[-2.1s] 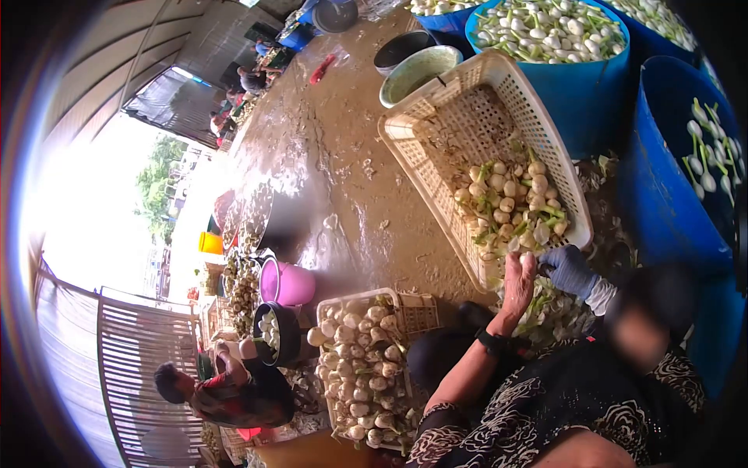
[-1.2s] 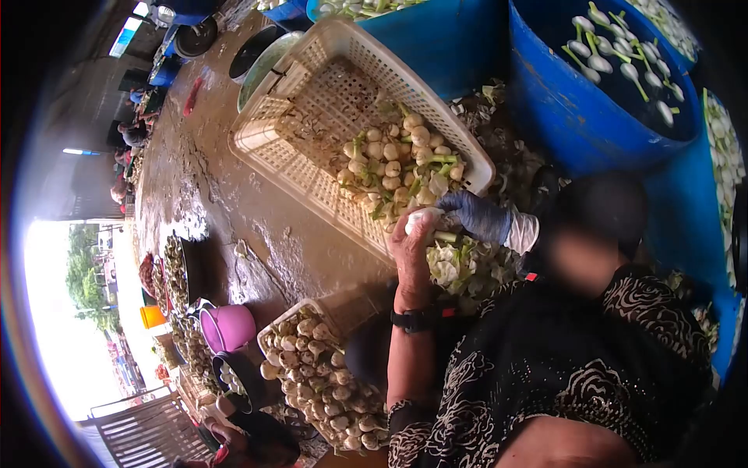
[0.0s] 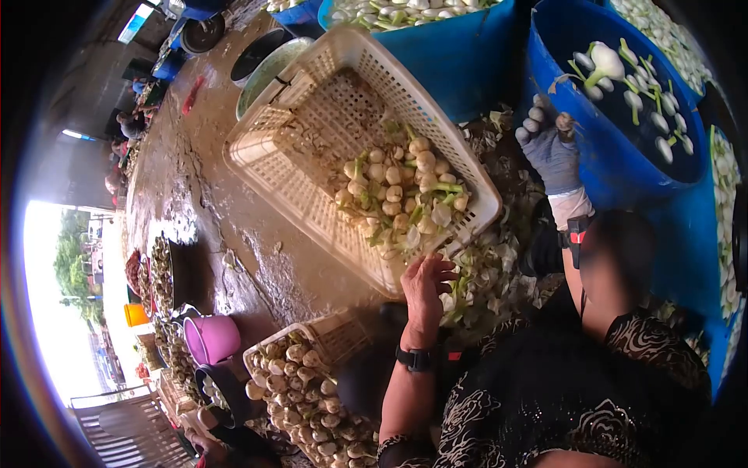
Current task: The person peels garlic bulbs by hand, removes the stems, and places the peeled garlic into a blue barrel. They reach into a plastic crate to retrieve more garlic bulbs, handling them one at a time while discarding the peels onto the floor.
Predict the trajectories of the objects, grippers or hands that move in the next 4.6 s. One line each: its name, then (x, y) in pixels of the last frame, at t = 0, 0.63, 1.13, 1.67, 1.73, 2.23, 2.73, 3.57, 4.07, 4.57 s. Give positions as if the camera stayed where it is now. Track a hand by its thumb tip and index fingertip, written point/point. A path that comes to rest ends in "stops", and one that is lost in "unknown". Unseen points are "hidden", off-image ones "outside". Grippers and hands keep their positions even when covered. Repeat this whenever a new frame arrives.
white garlic bulb with long green stem: hidden (405, 203) (401, 248) (422, 248) (422, 249) (425, 249) (401, 256) (431, 262) (433, 254) (422, 272)
left hand: (430, 254)/(441, 259) (400, 247)/(406, 242) (403, 258)/(384, 238) (432, 258)/(410, 239) (431, 258)/(410, 239) (437, 254)/(414, 237) (389, 263)/(392, 244) (437, 261)/(433, 256) (429, 268)/(431, 249) (432, 285)/(429, 252)
right hand: (542, 127)/(527, 116) (434, 213)/(426, 202) (423, 244)/(419, 231) (444, 236)/(438, 231) (444, 236)/(439, 231) (446, 239)/(445, 235) (476, 238)/(481, 236) (444, 271)/(434, 265) (448, 266)/(444, 266) (485, 224)/(466, 211)

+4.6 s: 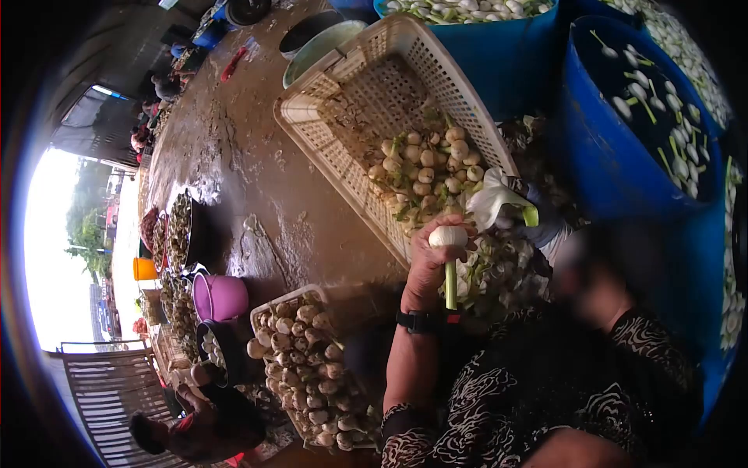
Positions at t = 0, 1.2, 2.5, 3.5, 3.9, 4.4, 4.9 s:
white garlic bulb with long green stem: (448, 240) (461, 208) (469, 209) (629, 98) stops
large garlic bulb with thick green stem: hidden hidden hidden (449, 188) (447, 208) (450, 216) (461, 220)
left hand: (457, 247)/(458, 218) (441, 223)/(441, 219) (452, 242)/(450, 247) (457, 227)/(450, 226) (443, 218)/(436, 194) (462, 224)/(439, 203) (473, 230)/(452, 207)
right hand: (511, 199)/(495, 187) (480, 234)/(486, 230) (492, 230)/(488, 227) (460, 196)/(460, 192) (479, 193)/(473, 186) (468, 214)/(467, 200) (479, 204)/(478, 206)

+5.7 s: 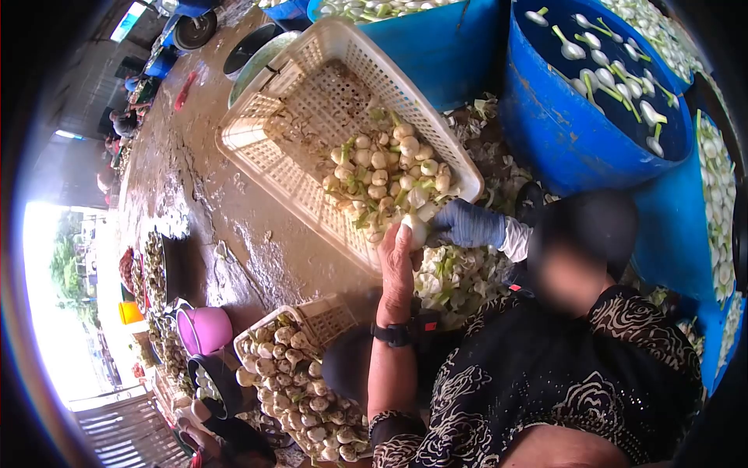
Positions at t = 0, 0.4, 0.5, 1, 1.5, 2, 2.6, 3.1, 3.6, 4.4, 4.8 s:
large garlic bulb with thick green stem: (413, 230) (417, 234) (419, 235) (417, 247) (408, 242) (585, 40) (673, 100) (673, 100) (673, 100) hidden hidden
white garlic bulb with long green stem: hidden hidden hidden hidden hidden hidden hidden (408, 221) (411, 230) (421, 229) (388, 247)
left hand: (402, 226)/(416, 229) (403, 234)/(405, 222) (417, 245)/(417, 217) (412, 237)/(418, 225) (400, 235)/(403, 232) (429, 236)/(437, 244) (436, 229)/(428, 224) (417, 230)/(405, 218) (414, 235)/(399, 223) (415, 242)/(406, 226) (381, 253)/(385, 234)
right hand: (433, 240)/(434, 233) (432, 228)/(434, 232) (439, 226)/(439, 234) (438, 212)/(436, 220) (429, 267)/(414, 229) (480, 131)/(466, 124) (451, 195)/(452, 186) (410, 215)/(411, 218) (425, 227)/(433, 226) (432, 212)/(434, 212) (421, 237)/(416, 215)

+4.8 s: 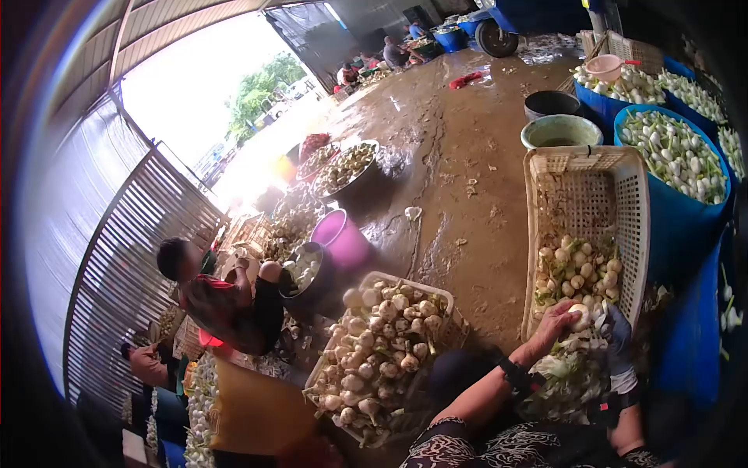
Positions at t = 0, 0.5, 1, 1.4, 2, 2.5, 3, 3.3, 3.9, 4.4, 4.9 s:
white garlic bulb with long green stem: (579, 316) (581, 315) (577, 310) (591, 329) (590, 343) (591, 345) (582, 341) (667, 208) hidden hidden hidden
left hand: (578, 313)/(583, 307) (573, 312)/(582, 303) (579, 322)/(581, 300) (592, 324)/(594, 325) (595, 338)/(601, 331) (589, 341)/(602, 339) (590, 328)/(588, 334) (586, 343)/(580, 355) (592, 339)/(589, 338) (584, 312)/(581, 301) (584, 326)/(573, 303)
right hand: (600, 325)/(603, 313) (605, 318)/(607, 321) (619, 322)/(615, 314) (596, 338)/(597, 339) (598, 356)/(598, 346) (625, 338)/(622, 333) (588, 354)/(584, 354) (669, 251)/(652, 246) (573, 309)/(572, 306) (600, 283)/(591, 287) (588, 302)/(585, 308)

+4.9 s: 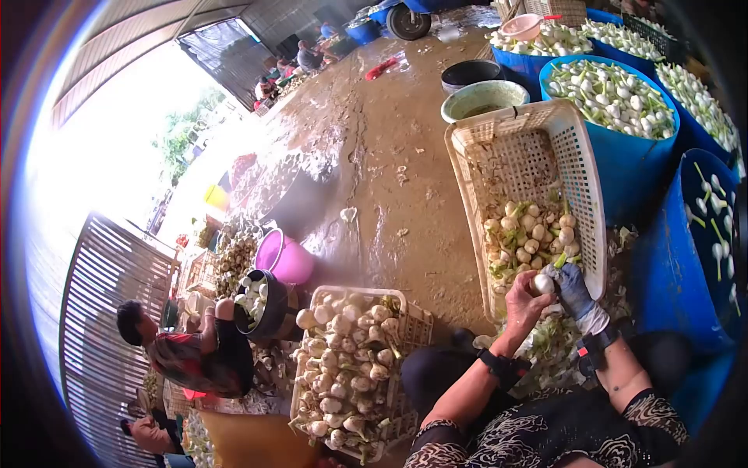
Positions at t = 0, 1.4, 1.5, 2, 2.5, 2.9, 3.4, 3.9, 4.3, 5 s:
white garlic bulb with slender green stem: (542, 284) (566, 295) (569, 298) (576, 295) (577, 296) (551, 284) (560, 308) hidden hidden hidden
small garlic bulb with short green stem: hidden hidden hidden hidden hidden hidden hidden hidden (530, 267) (549, 278)
left hand: (552, 294)/(534, 272) (571, 295)/(570, 281) (576, 301)/(577, 283) (581, 308)/(575, 284) (581, 310)/(576, 300) (538, 268)/(548, 269) (554, 293)/(567, 317) (579, 321)/(572, 330) (537, 283)/(534, 282) (559, 288)/(544, 269)
right hand: (550, 268)/(548, 274) (581, 278)/(581, 282) (610, 277)/(612, 283) (590, 304)/(594, 286) (592, 294)/(592, 288) (562, 343)/(568, 337) (575, 296)/(576, 294) (532, 271)/(537, 262) (525, 261)/(523, 266) (554, 262)/(554, 273)

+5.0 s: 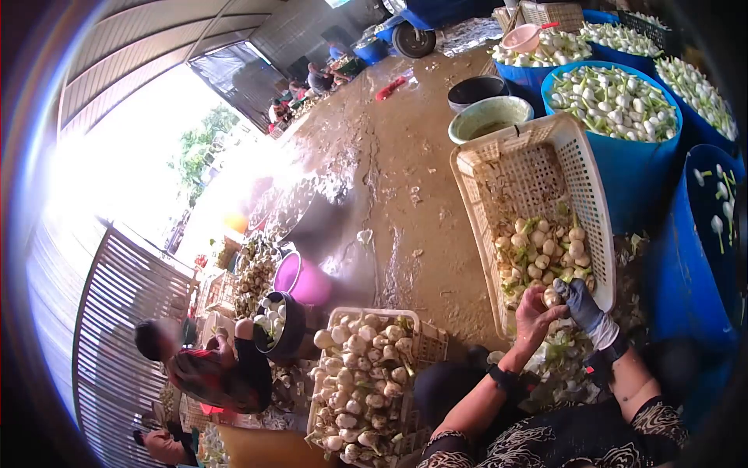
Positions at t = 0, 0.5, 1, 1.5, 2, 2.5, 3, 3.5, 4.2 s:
small garlic bulb with short green stem: (553, 297) (545, 299) (545, 301) (553, 307) stops
left hand: (563, 306)/(548, 289) (530, 288)/(544, 286) (540, 293)/(546, 290) (560, 315)/(553, 293) (566, 317)/(556, 302) (561, 320)/(554, 302) (565, 322)/(561, 300) (562, 319)/(557, 297) (561, 314)/(559, 298)
right hand: (558, 281)/(559, 291) (553, 299)/(555, 291) (561, 299)/(561, 295) (564, 309)/(564, 290) (573, 298)/(577, 283) (565, 310)/(567, 303) (570, 307)/(572, 297) (569, 307)/(571, 299) (570, 307)/(572, 307)

